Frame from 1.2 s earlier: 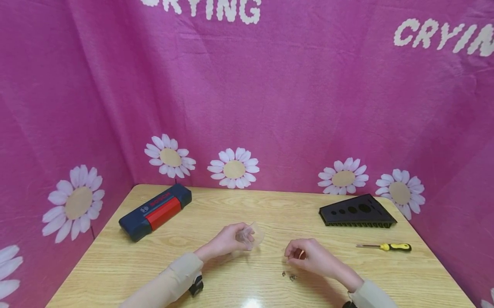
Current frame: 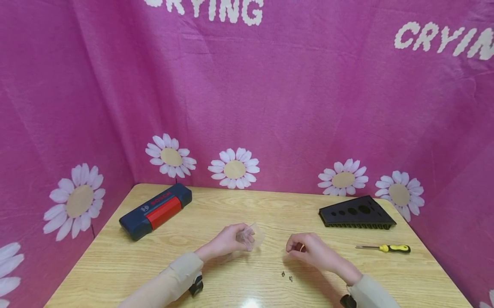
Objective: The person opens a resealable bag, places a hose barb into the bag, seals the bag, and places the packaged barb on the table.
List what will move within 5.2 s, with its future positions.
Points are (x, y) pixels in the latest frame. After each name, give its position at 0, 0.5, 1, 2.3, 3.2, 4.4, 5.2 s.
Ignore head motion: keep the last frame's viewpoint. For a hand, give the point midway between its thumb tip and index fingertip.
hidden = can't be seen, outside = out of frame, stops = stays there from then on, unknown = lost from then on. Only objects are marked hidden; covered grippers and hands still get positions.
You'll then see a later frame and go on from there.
small metal hose barb: (288, 252) (264, 231) (255, 231) hidden hidden hidden hidden
small metal hose barb: (291, 278) (291, 278) (291, 278) (290, 278) (282, 250) hidden hidden
right hand: (289, 248) (267, 228) (260, 226) (291, 272) (284, 245) (273, 234) (282, 268)

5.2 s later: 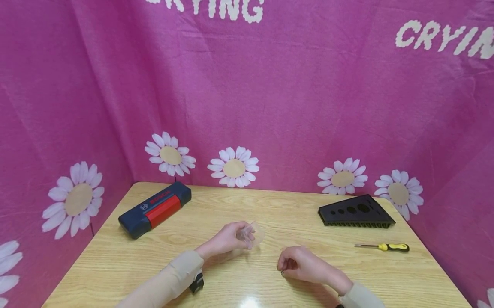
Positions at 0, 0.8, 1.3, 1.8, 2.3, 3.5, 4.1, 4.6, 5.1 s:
small metal hose barb: (282, 272) (281, 271) (282, 271) (278, 256) (264, 229) hidden hidden hidden hidden
left hand: (256, 236) (256, 236) (256, 237) (255, 237) (257, 236) (257, 234) (259, 234) (259, 230) (258, 223)
right hand: (282, 267) (282, 265) (283, 264) (282, 253) (267, 226) (267, 227) (269, 229) (272, 223) (270, 224)

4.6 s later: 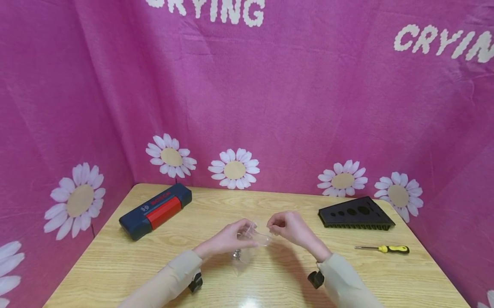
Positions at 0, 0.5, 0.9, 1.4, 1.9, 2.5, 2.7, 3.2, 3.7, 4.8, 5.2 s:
clear resealable plastic bag: (250, 246) (251, 246) (252, 247) (258, 244) (256, 244) (262, 241) stops
left hand: (259, 231) (258, 224) (257, 217) (257, 216) (256, 215) (254, 219) (253, 219) (255, 219) stops
right hand: (272, 224) (271, 225) (268, 221) (272, 216) (272, 222) (275, 219) (278, 218) (279, 219) (276, 220) (264, 220) (262, 220)

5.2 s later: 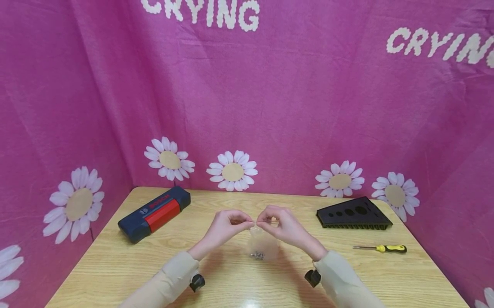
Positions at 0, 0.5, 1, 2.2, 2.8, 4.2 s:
clear resealable plastic bag: (263, 242) (262, 242) (263, 242) (262, 240) (260, 243) (255, 232)
left hand: (256, 220) (257, 220) (256, 220) (253, 221) (252, 220) (246, 210)
right hand: (260, 221) (263, 222) (270, 221) (279, 220) (278, 219) (269, 212)

